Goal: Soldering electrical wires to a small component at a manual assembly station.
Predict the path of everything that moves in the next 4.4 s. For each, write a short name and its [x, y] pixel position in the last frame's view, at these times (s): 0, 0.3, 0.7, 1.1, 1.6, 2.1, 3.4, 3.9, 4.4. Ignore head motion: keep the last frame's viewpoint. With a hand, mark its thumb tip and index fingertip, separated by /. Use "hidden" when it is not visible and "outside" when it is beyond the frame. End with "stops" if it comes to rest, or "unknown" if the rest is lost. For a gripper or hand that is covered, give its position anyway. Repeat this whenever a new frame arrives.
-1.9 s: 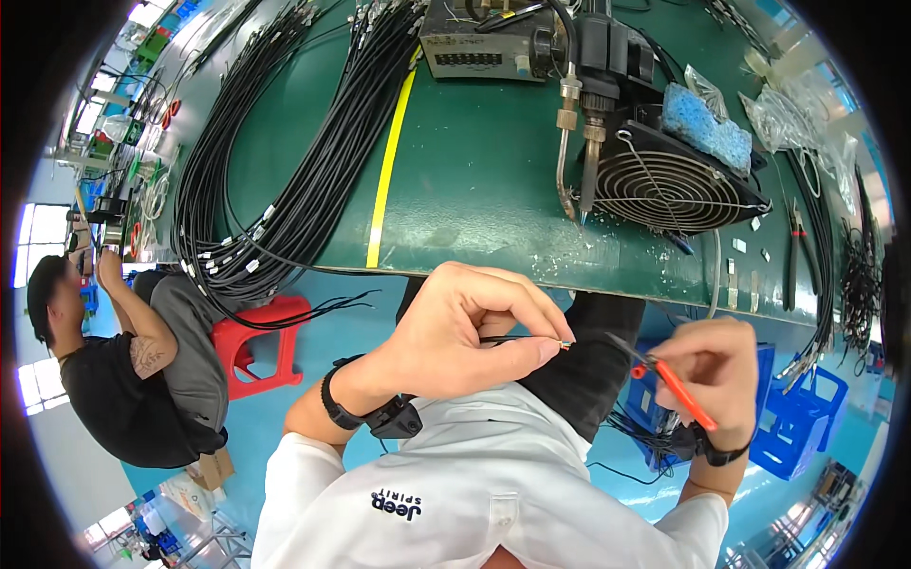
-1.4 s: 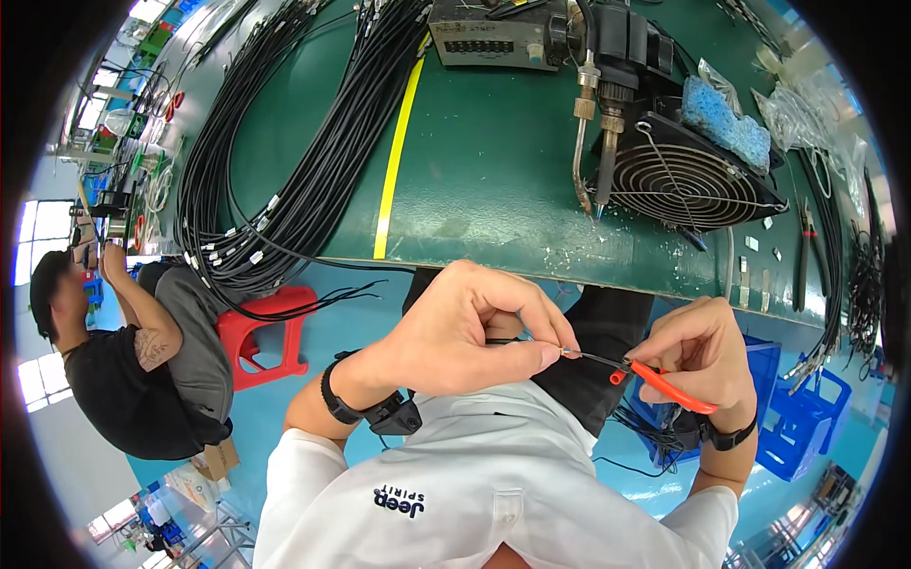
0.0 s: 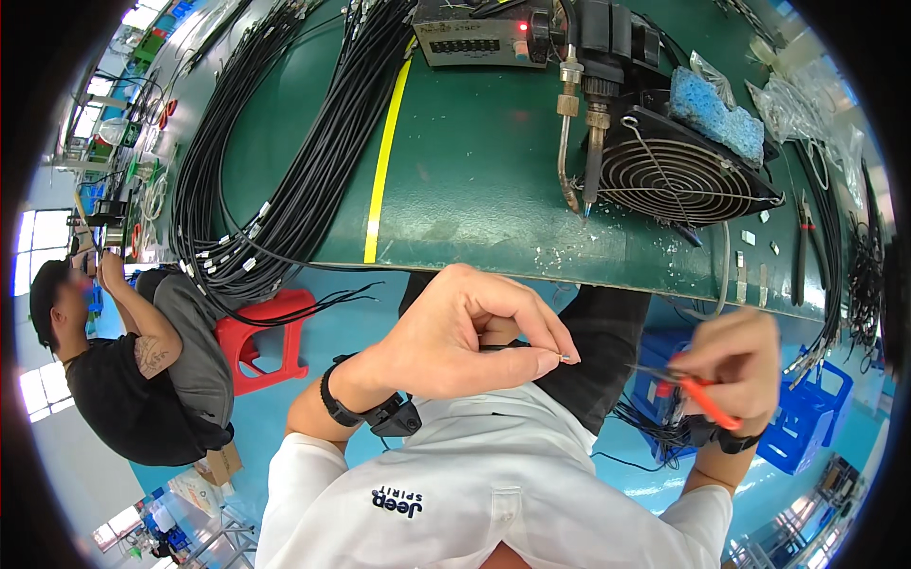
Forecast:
black cable with stripped end: [512, 349] [542, 340] [583, 327] [591, 337] [587, 331] [579, 357] [521, 273] stops
red-handled scissors: [689, 387] [817, 278] [811, 260] stops
left hand: [536, 366]/[538, 366] [539, 351]/[547, 341] [564, 335]/[572, 331] [577, 345]/[586, 338] [574, 341]/[578, 332] [572, 362]/[578, 348] [552, 273]/[561, 267] stops
right hand: [684, 400]/[680, 363] [825, 268]/[828, 266] [770, 315]/[774, 293] [605, 345]/[615, 326] [597, 342]/[611, 324] [602, 359]/[613, 353] [609, 286]/[616, 257] [602, 269]/[609, 242] [599, 268]/[609, 239]

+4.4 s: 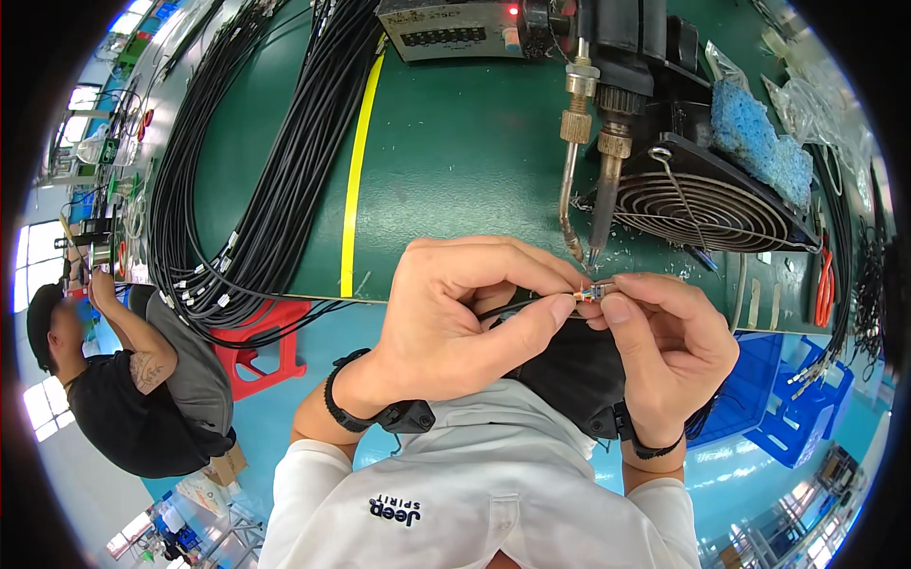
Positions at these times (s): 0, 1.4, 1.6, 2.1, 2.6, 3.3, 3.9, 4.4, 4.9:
black cable with stripped end: [515, 306] [499, 290] [501, 290] [506, 296] [512, 295] [506, 291] stops
small metal connector: [599, 290] [601, 266] [599, 266] [600, 272] [602, 272] [599, 266] [593, 267] stops
left hand: [546, 311]/[558, 301] [547, 285]/[558, 275] [546, 284]/[558, 277] [551, 292]/[564, 283] [547, 295]/[553, 282] [550, 288]/[557, 277] [548, 289]/[555, 279] stops
right hand: [605, 305]/[619, 275] [613, 278]/[619, 245] [613, 277]/[619, 245] [613, 282]/[618, 254] [615, 284]/[620, 255] [613, 279]/[622, 250] [609, 279]/[614, 247] unknown

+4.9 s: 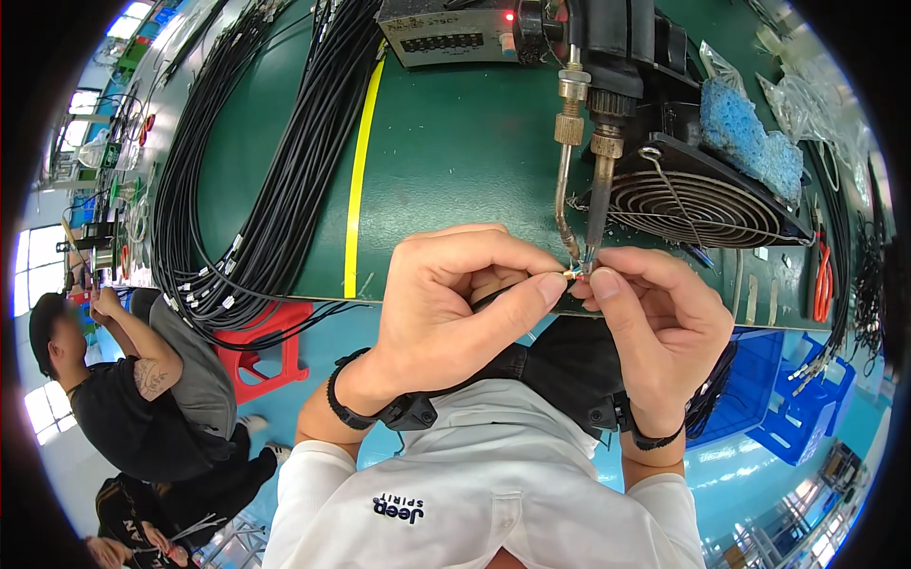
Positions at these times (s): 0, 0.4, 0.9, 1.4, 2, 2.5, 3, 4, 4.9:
black cable with stripped end: [504, 292] [508, 296] [509, 288] [545, 307] [513, 325] [539, 336] [533, 338] [529, 341] [524, 328]
small metal connector: [589, 267] [593, 271] [595, 267] [623, 294] [597, 320] [618, 333] [613, 338] [609, 342] [594, 321]
left hand: [542, 291]/[550, 279] [550, 294]/[555, 284] [548, 294]/[554, 281] [568, 315]/[569, 309] [559, 329]/[564, 320] [573, 345]/[582, 338] [565, 348]/[573, 341] [564, 352]/[572, 344] [561, 330]/[565, 320]
right hand: [606, 277]/[609, 253] [608, 282]/[612, 258] [604, 284]/[611, 254] [637, 296]/[640, 275] [591, 329]/[612, 307] [611, 350]/[635, 314] [602, 371]/[632, 318] [606, 377]/[622, 326] [586, 333]/[607, 313]

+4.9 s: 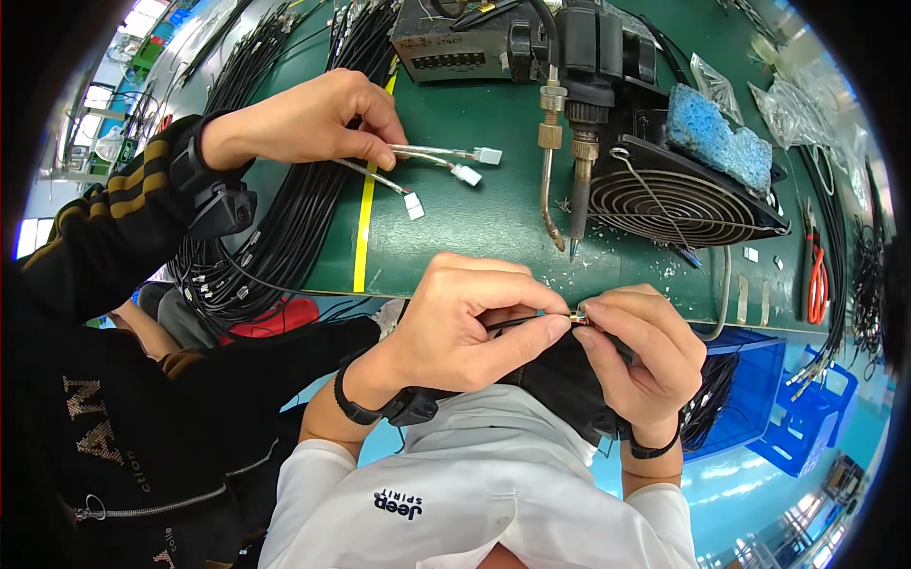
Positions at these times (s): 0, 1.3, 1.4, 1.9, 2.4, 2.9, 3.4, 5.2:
black cable with stripped end: [518, 321] hidden hidden [520, 312] [505, 286] [500, 276] stops
small metal connector: [584, 316] [594, 314] [596, 312] [595, 305] [585, 274] [586, 262] stops
right hand: [578, 328]/[595, 306] [595, 332]/[604, 298] [600, 326]/[609, 299] [604, 316]/[609, 293] [595, 290]/[601, 258] [591, 279]/[598, 241] stops

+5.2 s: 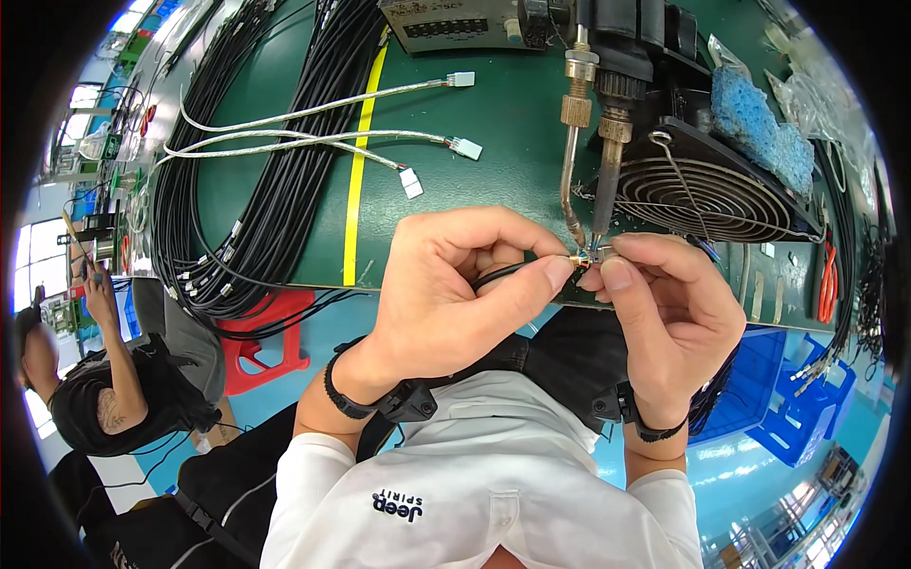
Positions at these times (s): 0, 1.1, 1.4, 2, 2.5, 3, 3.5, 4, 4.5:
black cable with stripped end: [507, 270] [510, 323] [502, 357] [510, 347] [522, 314] [518, 312] [523, 308] [527, 326] [525, 325]
red-handled scissors: [828, 275] [828, 275] [828, 275] [822, 363] [576, 394] [563, 389] [568, 389] [568, 395] [689, 397]
small metal connector: [601, 253] [646, 302] [697, 269] [707, 265] stops
left hand: [555, 269]/[562, 259] [548, 325]/[556, 311] [527, 360]/[539, 346] [538, 344]/[549, 329] [513, 329]/[525, 315] [512, 327]/[517, 311] [514, 324]/[521, 306] [514, 336]/[524, 318] [522, 333]/[532, 323]
right hand: [608, 274]/[620, 238] [663, 312]/[678, 295] [723, 292]/[737, 279] [824, 348]/[829, 320] [588, 406]/[559, 367] [573, 400]/[542, 369] [571, 400]/[545, 373] [568, 404]/[544, 374] [712, 403]/[707, 352]

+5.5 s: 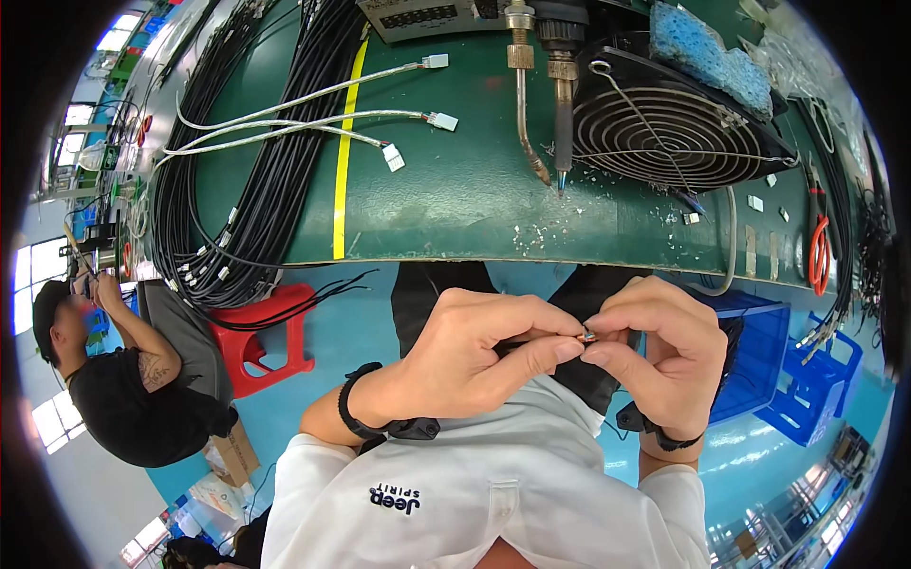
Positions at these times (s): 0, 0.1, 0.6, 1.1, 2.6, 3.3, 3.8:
black cable with stripped end: [581, 339] [579, 341] [576, 341] [581, 342] [581, 339] [505, 259] [525, 263]
small blue pen-like tool: [689, 202] [689, 202] [689, 202] [689, 202] [689, 202] [669, 239] [587, 202]
left hand: [565, 344]/[569, 336] [564, 348]/[568, 340] [562, 350]/[555, 344] [567, 353]/[560, 342] [577, 344]/[567, 328] [497, 261]/[493, 252] [504, 270]/[511, 254]
right hand: [584, 356]/[598, 322] [583, 352]/[594, 323] [582, 348]/[594, 332] [572, 350]/[594, 342] [586, 347]/[602, 340] [688, 244]/[694, 232] [605, 225]/[615, 196]

